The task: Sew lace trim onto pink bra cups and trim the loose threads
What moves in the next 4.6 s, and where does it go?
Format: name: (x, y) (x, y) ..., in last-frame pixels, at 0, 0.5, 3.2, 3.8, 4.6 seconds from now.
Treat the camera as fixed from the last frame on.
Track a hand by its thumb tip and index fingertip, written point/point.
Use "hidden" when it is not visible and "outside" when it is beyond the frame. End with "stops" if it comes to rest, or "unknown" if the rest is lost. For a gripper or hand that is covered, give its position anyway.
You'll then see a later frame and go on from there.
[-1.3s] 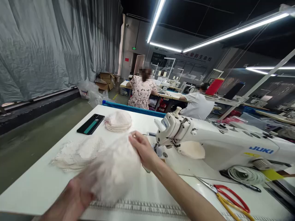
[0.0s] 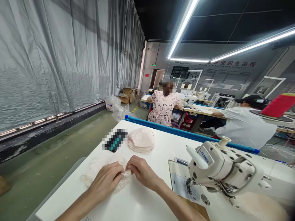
pale pink lace piece: (113, 176) (113, 176) hidden (179, 206) (179, 206)
sheer mesh lining piece: (260, 207) (260, 207) (260, 207) outside outside
left hand: (122, 174)/(123, 179) (122, 164)/(119, 172) unknown
right hand: (132, 165)/(129, 171) (128, 169)/(126, 161) outside outside outside

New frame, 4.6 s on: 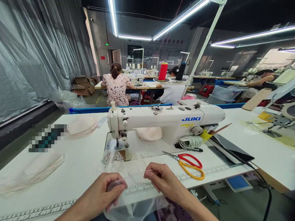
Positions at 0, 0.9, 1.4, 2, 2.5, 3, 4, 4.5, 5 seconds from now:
sheer mesh lining piece: (134, 196) (141, 188) (156, 160) (156, 154) (156, 155) (155, 159) outside outside (101, 199)
right hand: (144, 171)/(148, 181) (160, 171)/(164, 181) (157, 146)/(157, 143) (151, 134)/(149, 134) (155, 133)/(152, 133) (167, 138)/(167, 145) (114, 208)/(118, 217) (111, 200)/(120, 213) (107, 203)/(118, 200)

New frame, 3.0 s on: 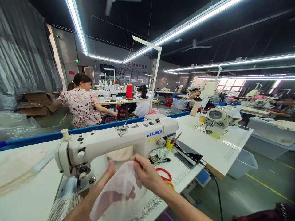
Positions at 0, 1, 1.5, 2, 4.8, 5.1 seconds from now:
pale pink lace piece: (65, 207) (65, 207) (65, 207) (65, 207) outside outside
sheer mesh lining piece: (118, 193) outside outside outside outside outside
right hand: (131, 160)/(133, 167) outside outside outside (92, 212)/outside (94, 210)/(92, 218)

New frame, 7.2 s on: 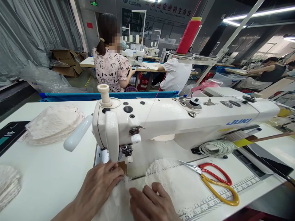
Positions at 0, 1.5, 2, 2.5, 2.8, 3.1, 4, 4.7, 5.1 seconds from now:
pale pink lace piece: (118, 198) (102, 174) (102, 170) (103, 165) (99, 166) (99, 164) (101, 151) (102, 151) (104, 148)
sheer mesh lining piece: (115, 206) (100, 175) (100, 171) (101, 166) (96, 166) (97, 164) (100, 152) (100, 152) (103, 149)
right hand: (138, 198)/(136, 205) (112, 196)/(116, 168) (115, 172)/(114, 168) (115, 178)/(113, 170) (110, 197)/(112, 169) (109, 194)/(111, 171) (114, 184)/(115, 163) (115, 185)/(116, 165) (115, 185)/(116, 162)

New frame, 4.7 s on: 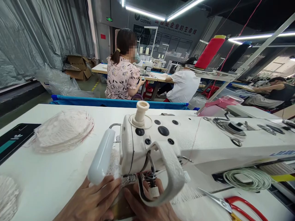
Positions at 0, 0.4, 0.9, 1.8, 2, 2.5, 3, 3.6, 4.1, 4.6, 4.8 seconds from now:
pale pink lace piece: (112, 169) (114, 166) (111, 168) (116, 186) (116, 192) (116, 187) (115, 178) (114, 173) (110, 172) outside outside
sheer mesh lining piece: (111, 170) (113, 167) (108, 169) (114, 187) (114, 194) (114, 189) (114, 180) (112, 175) (108, 174) outside outside
left hand: (117, 207)/(123, 189) (116, 199)/(123, 184) (119, 190)/(123, 176) (125, 201)/(127, 186) (118, 197)/(125, 198) (122, 198)/(121, 204) (123, 199)/(132, 186) (129, 196)/(132, 182) (124, 184)/(124, 183) outside/(119, 195) (115, 198)/(112, 214)
right hand: outside/(127, 190) outside/(127, 185) outside/(127, 185) (129, 214)/(133, 184) outside/(130, 192) outside/(130, 197) outside/(130, 198) outside/(128, 186) outside/(129, 189) (143, 207)/(141, 214) (148, 202)/(143, 204)

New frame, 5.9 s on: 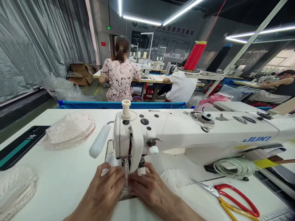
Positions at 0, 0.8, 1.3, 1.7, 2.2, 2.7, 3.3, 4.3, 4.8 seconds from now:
pale pink lace piece: (123, 187) (121, 176) (121, 176) (116, 168) (112, 161) (115, 167) (115, 166) (92, 190) (92, 218)
sheer mesh lining piece: (123, 195) (123, 185) (123, 185) (116, 171) (112, 164) (114, 168) (113, 167) (89, 193) outside
left hand: (123, 182)/(129, 180) (123, 188)/(129, 187) (125, 194)/(130, 187) (122, 186)/(129, 180) (122, 175)/(127, 167) (120, 185)/(127, 176) (118, 186)/(126, 175) outside/(106, 211) outside/(96, 217)
right hand: (130, 190)/(131, 188) (138, 186)/(136, 194) (140, 188)/(136, 195) (128, 213)/(131, 179) (125, 199)/(132, 178) (135, 186)/(145, 180) (130, 196)/(141, 186) outside/(128, 206) outside

